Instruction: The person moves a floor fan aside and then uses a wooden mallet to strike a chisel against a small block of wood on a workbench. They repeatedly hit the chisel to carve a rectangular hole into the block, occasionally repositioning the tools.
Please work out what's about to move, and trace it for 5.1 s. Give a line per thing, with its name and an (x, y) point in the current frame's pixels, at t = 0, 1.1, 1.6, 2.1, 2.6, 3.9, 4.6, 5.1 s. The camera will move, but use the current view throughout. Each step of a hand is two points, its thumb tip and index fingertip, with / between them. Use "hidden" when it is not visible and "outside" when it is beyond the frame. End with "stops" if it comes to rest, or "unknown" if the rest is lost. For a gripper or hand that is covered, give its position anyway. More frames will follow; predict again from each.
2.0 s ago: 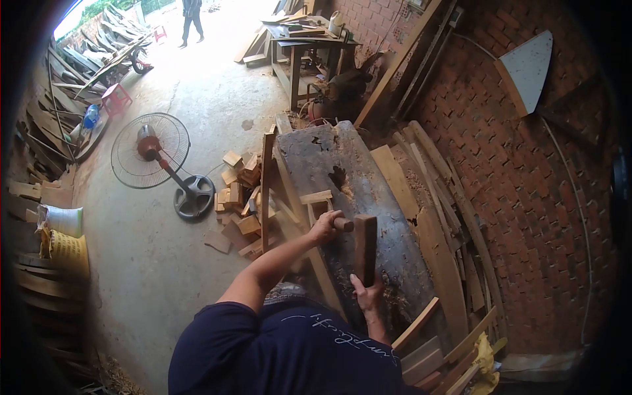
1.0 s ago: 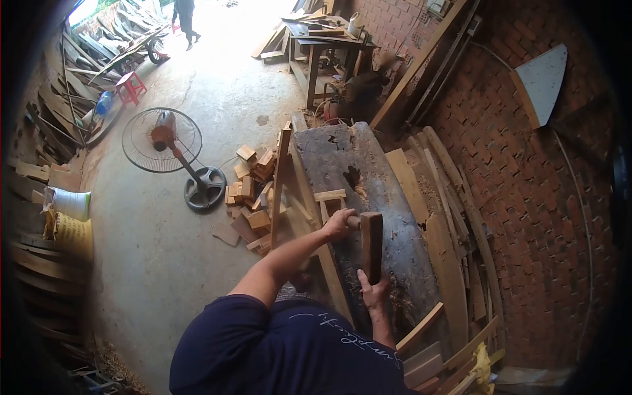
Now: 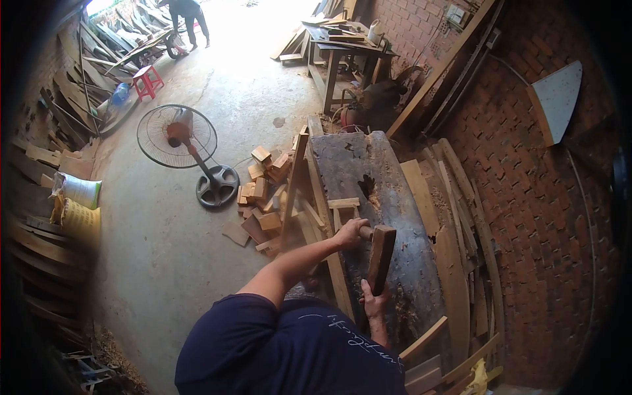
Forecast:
wooden-handled chisel: (362, 231) (373, 217) (370, 231) (371, 233) (369, 232) (366, 239) (367, 222) (364, 219)
wooden block mallet: (379, 264) (386, 260) (385, 262) (400, 265) (383, 264) (395, 277) (393, 262) (387, 255)
left hand: (365, 239)/(368, 228) (376, 228)/(377, 217) (371, 239)/(372, 229) (372, 240)/(371, 231) (371, 240)/(370, 231) (363, 243)/(369, 233) (370, 231)/(370, 220) (368, 228)/(369, 219)
right hand: (364, 282)/(369, 281) (371, 279)/(376, 279) (372, 280)/(379, 279) (381, 281)/(386, 279) (372, 284)/(377, 284) (372, 286)/(381, 283) (372, 273)/(379, 273) (370, 273)/(375, 273)

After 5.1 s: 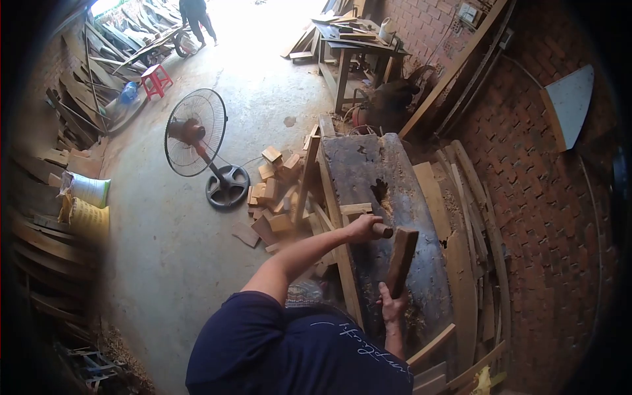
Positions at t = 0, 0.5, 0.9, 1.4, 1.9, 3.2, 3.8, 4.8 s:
wooden-handled chisel: (376, 228) (376, 242) (378, 244) (377, 242) (377, 244) (381, 253) stops
wooden block mallet: (399, 267) (399, 278) (409, 287) (392, 279) (409, 288) (411, 285) (403, 294) (391, 281)
left hand: (381, 237)/(382, 227) (378, 252)/(380, 241) (378, 252)/(380, 243) (379, 251)/(381, 241) (378, 252)/(381, 242) (376, 255)/(384, 248) stops
right hand: (382, 284)/(387, 284) (378, 294)/(383, 297) (382, 297)/(390, 293) (378, 297)/(384, 299) (386, 298)/(391, 294) (391, 299)/(395, 301) (380, 297)/(386, 296) (372, 295)/(379, 294)

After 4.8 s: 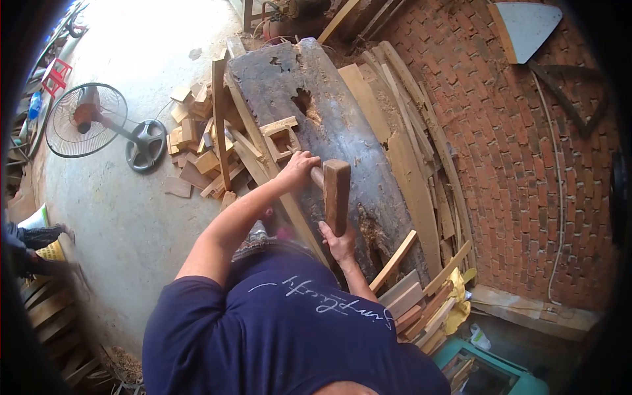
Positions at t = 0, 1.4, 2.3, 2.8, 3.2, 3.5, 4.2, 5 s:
wooden-handled chisel: (313, 173) (309, 169) (306, 170) (310, 179) (306, 173) (308, 170) (307, 158) (313, 169)
wooden block mallet: (337, 202) (353, 208) (330, 197) (345, 202) (333, 201) (334, 199) (357, 206) (358, 203)
left hand: (312, 176)/(317, 168) (304, 170)/(312, 162) (304, 174)/(311, 165) (305, 179)/(314, 172) (304, 177)/(310, 166) (305, 175)/(314, 165) (306, 164)/(309, 152) (307, 171)/(314, 160)
right hand: (320, 224)/(327, 219) (328, 224)/(339, 217) (322, 228)/(337, 217) (330, 224)/(338, 221) (323, 227)/(335, 221) (325, 226)/(336, 220) (328, 228)/(343, 214) (334, 227)/(346, 219)

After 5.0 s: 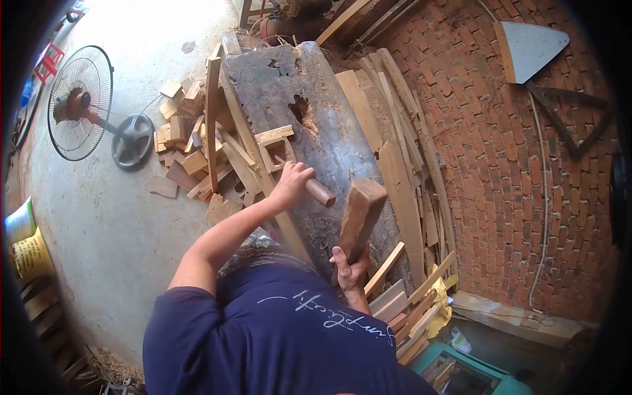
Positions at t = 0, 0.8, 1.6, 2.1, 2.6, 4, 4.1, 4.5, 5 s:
wooden-handled chisel: (311, 186) (307, 185) (321, 187) (315, 182) (291, 138) (272, 133) (270, 131) (276, 137) (279, 132)
wooden block mallet: (357, 225) (373, 236) (373, 220) (379, 229) (358, 189) (318, 129) (323, 120) (316, 143) (342, 125)
left hand: (305, 187)/(313, 177) (302, 189)/(309, 177) (312, 188)/(323, 180) (309, 187)/(318, 175) (304, 149)/(304, 131) (288, 140)/(284, 134) stops
right hand: (333, 249)/(344, 240) (335, 248)/(348, 237) (348, 240)/(359, 232) (338, 237)/(347, 232) (347, 208)/(358, 201) (319, 158)/(333, 138) (322, 156)/(337, 136) (316, 169)/(327, 143) (339, 162)/(345, 136)

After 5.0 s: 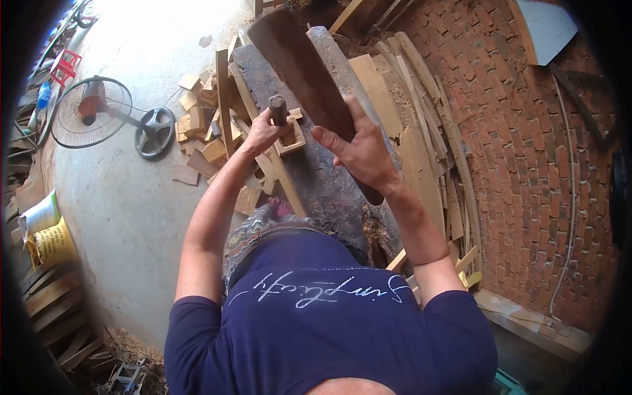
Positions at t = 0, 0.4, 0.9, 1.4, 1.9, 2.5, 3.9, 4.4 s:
wooden-handled chisel: (278, 114) (288, 115) (292, 119) (293, 118) (289, 120) (300, 123) (284, 116) (281, 119)
wooden block mallet: (316, 94) (333, 72) (320, 113) (344, 95) (337, 115) (347, 116) (323, 109) (343, 112)
left hand: (289, 122)/(284, 113) (292, 129)/(293, 115) (298, 131)/(301, 114) (300, 132)/(299, 120) (295, 137)/(300, 128) (301, 137)/(306, 125) (296, 126)/(292, 111) (296, 126)/(289, 119)
right hand: (311, 132)/(325, 106) (326, 128)/(342, 96) (323, 133)/(336, 113) (333, 130)/(347, 113) (329, 146)/(345, 129) (338, 149)/(353, 132) (320, 144)/(335, 118) (333, 153)/(348, 129)

